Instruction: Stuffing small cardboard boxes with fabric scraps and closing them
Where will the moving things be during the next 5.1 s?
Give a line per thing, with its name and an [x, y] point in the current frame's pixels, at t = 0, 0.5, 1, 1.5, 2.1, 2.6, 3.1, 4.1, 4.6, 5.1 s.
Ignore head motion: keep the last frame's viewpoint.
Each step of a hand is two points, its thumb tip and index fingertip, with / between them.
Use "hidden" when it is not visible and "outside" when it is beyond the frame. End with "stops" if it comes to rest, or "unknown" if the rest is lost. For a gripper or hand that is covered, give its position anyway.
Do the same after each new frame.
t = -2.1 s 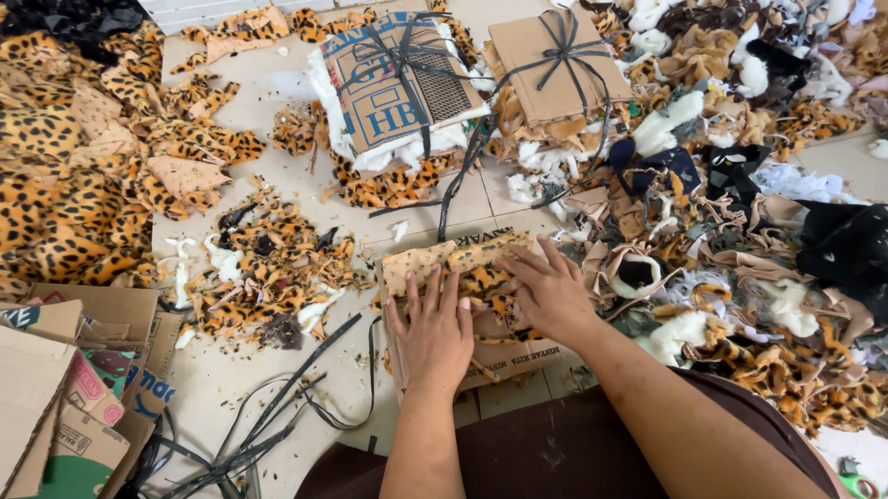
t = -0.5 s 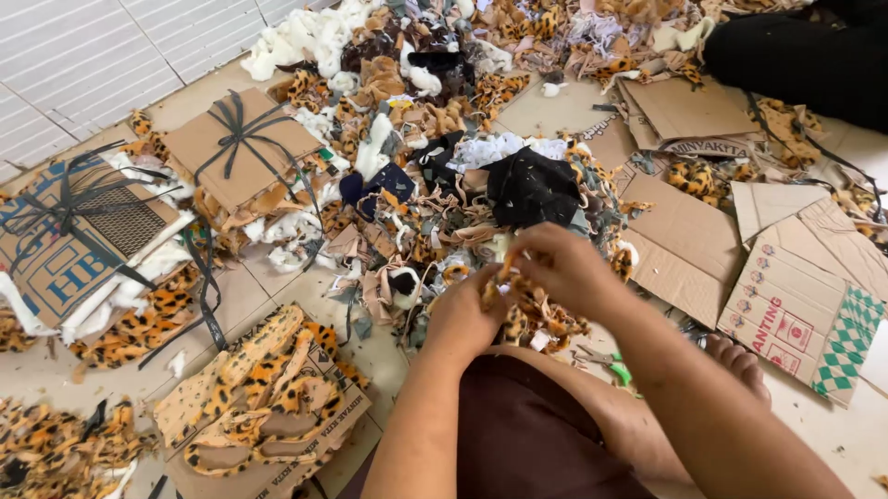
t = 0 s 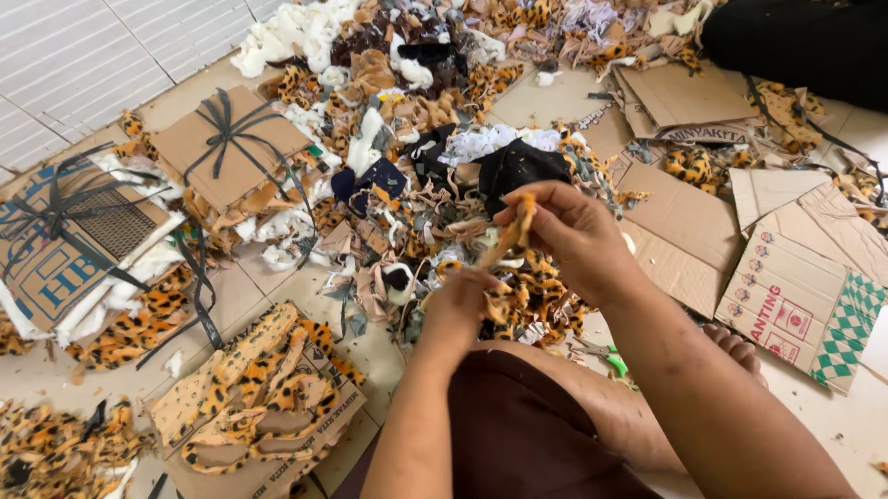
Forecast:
leopard-print fabric scrap: [508, 238] [317, 348] [199, 443] [174, 482] [191, 469] outside [158, 480] hidden hidden hidden
left hand: [482, 284]/[504, 289] [299, 346]/[327, 326] [204, 433]/[212, 439] outside/[167, 492] outside outside outside [191, 448]/[188, 411] [221, 434]/[199, 403] [328, 408]/[330, 383]
right hand: [522, 211]/[505, 203] [490, 262]/[488, 264] [213, 382]/[229, 399] outside/[180, 445] [233, 442]/[217, 430] outside/[124, 478] [169, 460]/[181, 448] [285, 440]/[270, 427] [254, 439]/[233, 411] [527, 304]/[510, 298]

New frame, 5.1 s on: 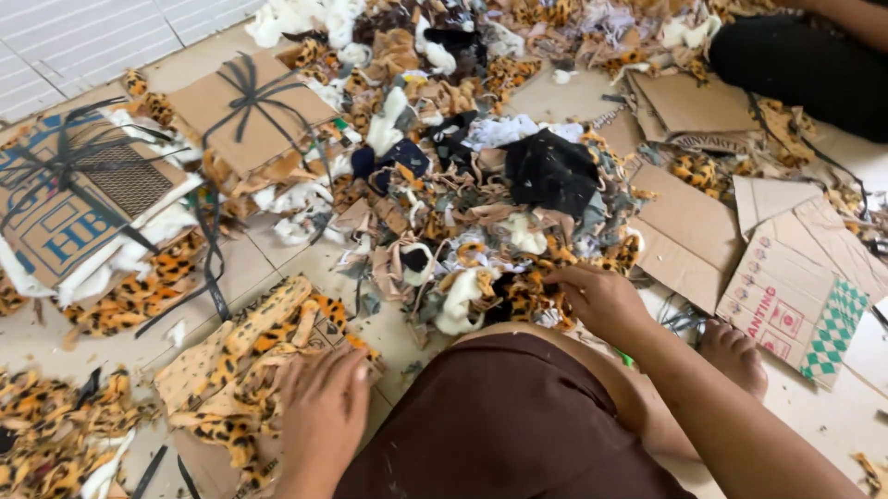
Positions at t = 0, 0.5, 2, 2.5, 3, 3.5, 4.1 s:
long leopard-print fabric strip: [534, 291] [543, 214] [452, 163] [365, 239] [199, 374] [241, 364] [201, 407]
left hand: [366, 375]/[366, 351] [534, 273]/[521, 222] [383, 168]/[416, 163] [455, 283]/[428, 248] [208, 425]/[204, 412] [182, 447]/[165, 431] [171, 420]/[174, 417]
right hand: [563, 284]/[545, 278] [568, 241]/[565, 226] [508, 183]/[491, 180] [299, 206]/[334, 222] [224, 345]/[235, 353] [323, 330]/[321, 309] [245, 413]/[229, 402]

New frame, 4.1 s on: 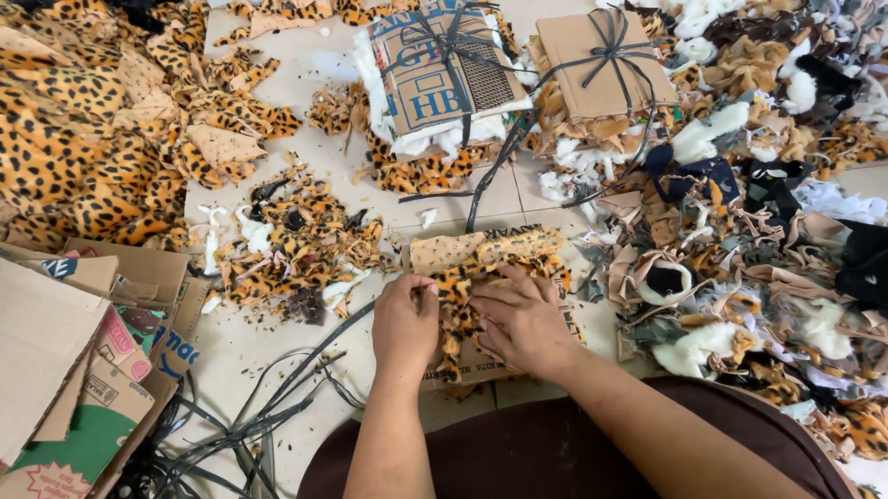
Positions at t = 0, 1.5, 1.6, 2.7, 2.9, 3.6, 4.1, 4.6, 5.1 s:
navy fabric scrap: [691, 176] [691, 176] [691, 176] [695, 190] [763, 229] [874, 252] hidden hidden hidden
wide tan-backed leopard scrap: hidden hidden hidden [716, 217] [735, 220] outside [836, 336] [850, 347] [804, 316]
narrow tan-backed leopard scrap: hidden hidden hidden hidden hidden outside [876, 334] outside [846, 341]
left hand: [435, 290]/[431, 288] [485, 308]/[475, 272] [486, 311]/[475, 274] [688, 244]/[681, 221] [720, 223]/[685, 197] outside [829, 372]/[810, 349] [826, 367]/[827, 363] [800, 325]/[776, 304]
right hand: [483, 321]/[473, 304] [493, 309]/[489, 270] [492, 308]/[488, 269] [743, 225]/[735, 208] [833, 260]/[832, 228] [866, 289]/[874, 264] outside outside outside/[886, 312]

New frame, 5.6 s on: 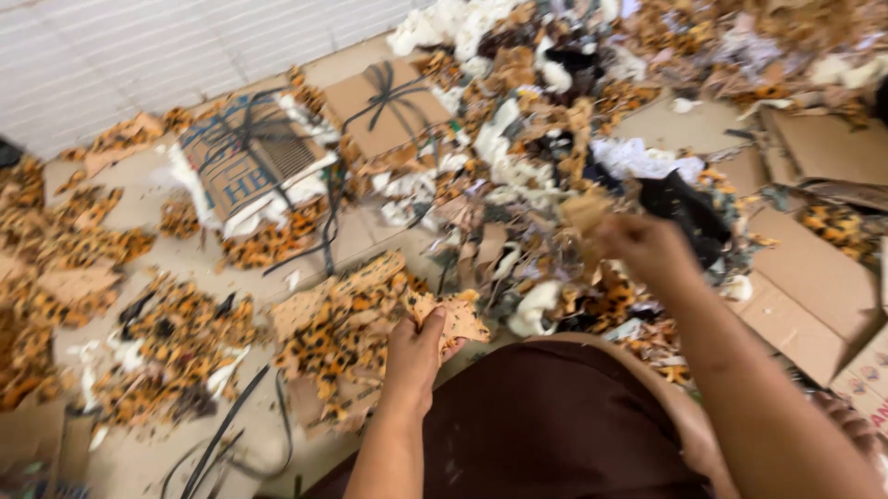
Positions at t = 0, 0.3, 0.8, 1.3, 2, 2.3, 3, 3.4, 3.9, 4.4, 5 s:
wide tan-backed leopard scrap: [450, 319] [270, 360] [223, 391] [266, 380] [327, 378] [318, 384] hidden hidden [348, 385] stops
narrow tan-backed leopard scrap: [586, 225] [586, 206] [374, 285] [358, 311] [372, 302] stops
tapered leopard-print fabric strip: hidden hidden hidden hidden hidden hidden hidden hidden hidden [693, 283] [588, 280]
left hand: [440, 309]/[444, 315] [253, 361]/[267, 369] [205, 396]/[217, 392] [238, 379]/[258, 372] [295, 389]/[291, 383] [270, 386]/[269, 364] [364, 355]/[338, 332] [359, 359]/[330, 322] [543, 328]/[550, 309] [648, 252]/[678, 289] [592, 285]/[596, 298]
right hand: [601, 237]/[601, 244] [589, 220]/[580, 220] [373, 292]/[373, 289] [340, 318]/[336, 310] [363, 351]/[361, 341] [362, 358]/[355, 352] [371, 349]/[361, 313] [371, 344]/[361, 300] [624, 297]/[628, 288] [712, 289]/[698, 276] [613, 306]/[610, 294]

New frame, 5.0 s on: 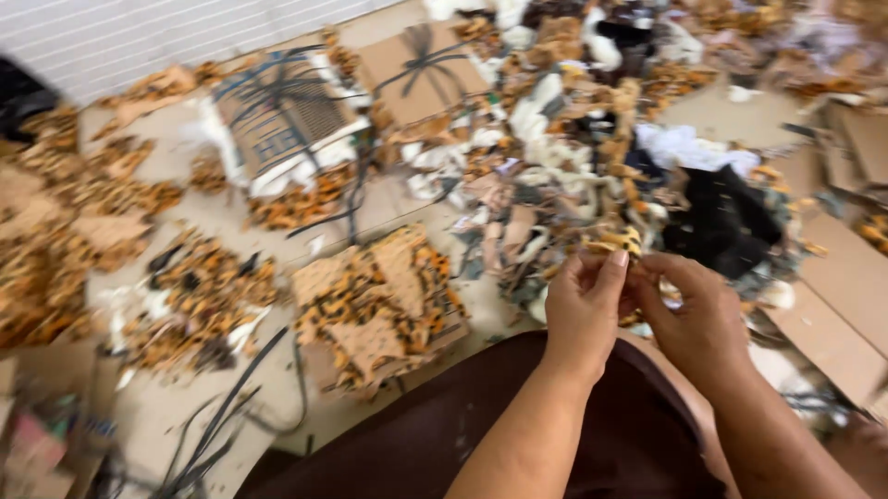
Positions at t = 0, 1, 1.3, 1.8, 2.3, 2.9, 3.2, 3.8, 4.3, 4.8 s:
tapered leopard-print fabric strip: [615, 249] [329, 326] [324, 330] [290, 306] [297, 323] [303, 311] [296, 295] [313, 281] [328, 269] hidden
left hand: [620, 254]/[621, 268] [314, 339]/[321, 322] [304, 333]/[319, 315] [233, 320]/[286, 334] [299, 355]/[307, 352] [286, 353]/[290, 352] [281, 348]/[278, 350] [297, 313]/[288, 286] [313, 312]/[291, 289] [332, 304]/[311, 279]
right hand: [637, 279]/[636, 266] [339, 315]/[338, 323] [334, 317]/[336, 329] [309, 305]/[298, 307] [292, 274]/[301, 276] [297, 255]/[304, 254] [301, 252]/[313, 246] [323, 247]/[326, 236] [343, 243]/[338, 236] [336, 295]/[320, 271]

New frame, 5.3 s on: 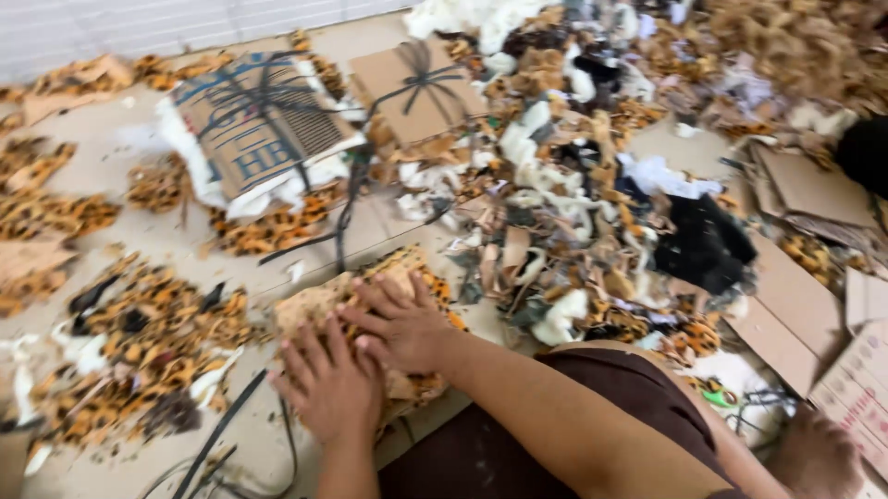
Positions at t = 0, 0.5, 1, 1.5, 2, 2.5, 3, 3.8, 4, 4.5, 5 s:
bunch of mixed scraps with black cloth: [680, 252] [680, 252] [639, 221] [598, 203] stops
small orange leopard-print strip: hidden hidden hidden hidden [707, 329] [741, 283] [652, 279] [575, 299] [554, 297] [618, 301] [497, 310]
left hand: [362, 346]/[328, 320] [488, 364]/[485, 332] [651, 309]/[611, 241] [610, 266]/[582, 222] [691, 343]/[683, 333] [776, 286]/[736, 270] [636, 277]/[638, 276] [519, 292]/[533, 289] [530, 293]/[542, 288] [625, 294]/[619, 287] [472, 339]/[459, 318]
right hand: [359, 341]/[339, 308] [635, 321]/[619, 300] [649, 267]/[660, 235] [700, 225]/[673, 197] [722, 338]/[714, 322] [741, 298]/[739, 282] [682, 290]/[675, 269] [658, 295]/[647, 287] [686, 283]/[678, 273] [706, 302]/[698, 269] [541, 291]/[525, 294]

